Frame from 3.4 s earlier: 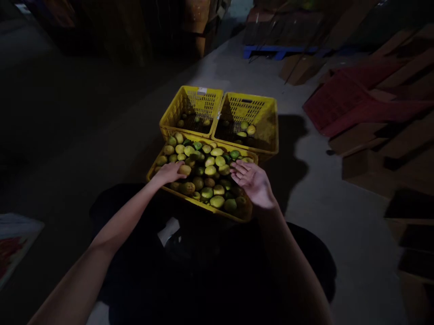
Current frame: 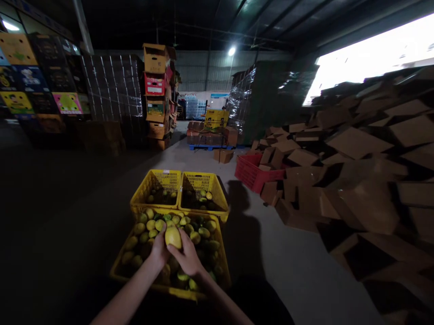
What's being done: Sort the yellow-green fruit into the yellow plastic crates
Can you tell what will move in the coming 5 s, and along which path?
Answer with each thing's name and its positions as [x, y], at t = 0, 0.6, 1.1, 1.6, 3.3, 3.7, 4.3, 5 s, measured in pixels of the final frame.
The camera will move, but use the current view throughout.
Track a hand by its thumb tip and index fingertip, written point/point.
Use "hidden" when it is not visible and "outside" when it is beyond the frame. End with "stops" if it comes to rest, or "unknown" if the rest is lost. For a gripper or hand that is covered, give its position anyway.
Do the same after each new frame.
large yellow lemon: [173, 237] [192, 223] [193, 222] [189, 228] hidden hidden hidden hidden
right hand: [170, 246]/[175, 226] [189, 231]/[196, 214] [189, 233]/[197, 215] [196, 221]/[186, 225] unknown

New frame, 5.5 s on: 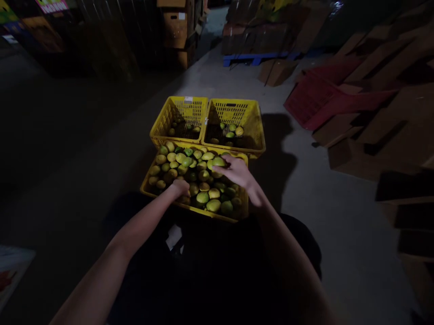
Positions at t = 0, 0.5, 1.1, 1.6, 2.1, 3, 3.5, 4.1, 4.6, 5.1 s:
oblong yellow lemon: hidden [188, 163] [197, 153] [203, 155] [198, 157] [200, 149] [191, 147] [192, 148] [191, 149] [210, 148]
small greenish lemon: [232, 163] [239, 155] [225, 155] [225, 158] [224, 154] [224, 146] [215, 146] [210, 145] [202, 145] [194, 144]
left hand: [189, 197]/[187, 191] [193, 167]/[189, 160] [191, 140]/[205, 147] [198, 141]/[210, 149] [196, 146]/[204, 155] [211, 162]/[198, 140] [189, 151]/[189, 138] [186, 134]/[195, 137] [188, 137]/[194, 138] [195, 140]/[195, 140]

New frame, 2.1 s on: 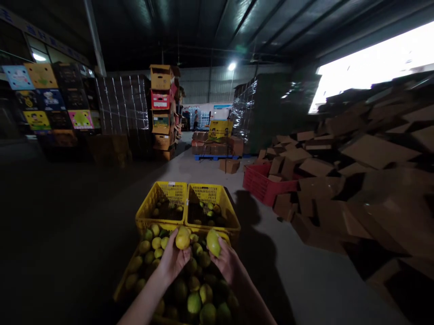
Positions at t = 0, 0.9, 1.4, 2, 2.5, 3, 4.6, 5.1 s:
oblong yellow lemon: [182, 238] [184, 229] [177, 229] [177, 229] [177, 230] [191, 229] [197, 228] [200, 235]
small greenish lemon: [203, 234] [201, 227] [195, 227] [191, 225] [185, 225] [178, 225] [183, 224] [182, 229]
left hand: [180, 226]/[187, 235] [193, 242]/[182, 221] [176, 232]/[175, 220] [172, 216]/[179, 219] [174, 219]/[178, 219] [179, 221]/[179, 222] [184, 221]/[185, 217] unknown

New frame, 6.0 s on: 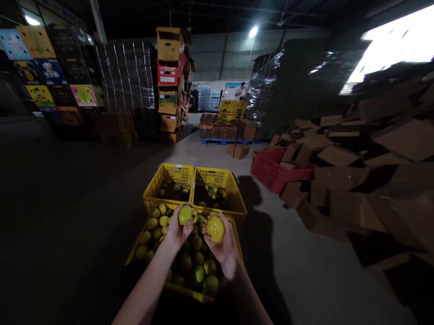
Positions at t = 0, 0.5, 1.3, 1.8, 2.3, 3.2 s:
oblong yellow lemon: [216, 228] [213, 230] [210, 227] [211, 229] [208, 220] [210, 211]
small greenish lemon: [185, 215] [184, 217] [185, 216] [186, 220] [189, 214] [189, 205]

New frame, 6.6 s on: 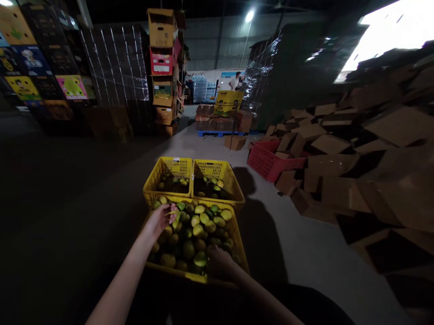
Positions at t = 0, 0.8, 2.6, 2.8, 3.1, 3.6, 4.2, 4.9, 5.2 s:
small yellow lemon: hidden hidden [175, 198] [182, 192] [187, 191] [179, 192] [186, 196] [184, 201] [183, 198]
large yellow-green lemon: hidden hidden hidden [216, 192] [204, 193] [202, 195] [204, 193] [200, 203] [198, 201]
left hand: [169, 206]/[174, 205] [168, 207]/[172, 206] [182, 206]/[174, 195] [188, 198]/[178, 187] [192, 198]/[183, 184] [187, 197]/[177, 186] [194, 204]/[185, 190] [180, 188]/[189, 202] [182, 190]/[181, 195]

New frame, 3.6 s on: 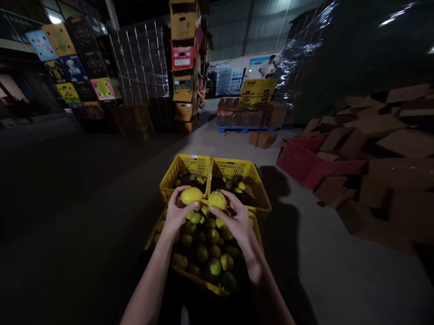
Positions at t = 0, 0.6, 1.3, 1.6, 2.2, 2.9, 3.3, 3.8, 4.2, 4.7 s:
small yellow lemon: [191, 196] [198, 201] [197, 206] [196, 202] [192, 195] [193, 206] [190, 204] [191, 204] [191, 204] [197, 197]
large yellow-green lemon: [217, 201] [219, 200] [215, 210] [213, 207] [217, 205] [226, 208] [225, 209] [222, 211] [220, 208] [219, 199]
left hand: [200, 202]/[189, 189] [207, 211]/[197, 194] [193, 192]/[202, 206] [194, 193]/[194, 198] [186, 193]/[190, 191] [193, 198]/[198, 199] [189, 201]/[195, 199] [187, 197]/[195, 198] [188, 200]/[194, 198] [205, 208]/[193, 190]
right hand: [211, 206]/[217, 191] [212, 207]/[221, 191] [216, 198]/[214, 199] [215, 198]/[215, 197] [224, 197]/[220, 196] [230, 194]/[222, 197] [229, 197]/[224, 200] [224, 198]/[221, 201] [223, 198]/[221, 201] [212, 208]/[226, 191]

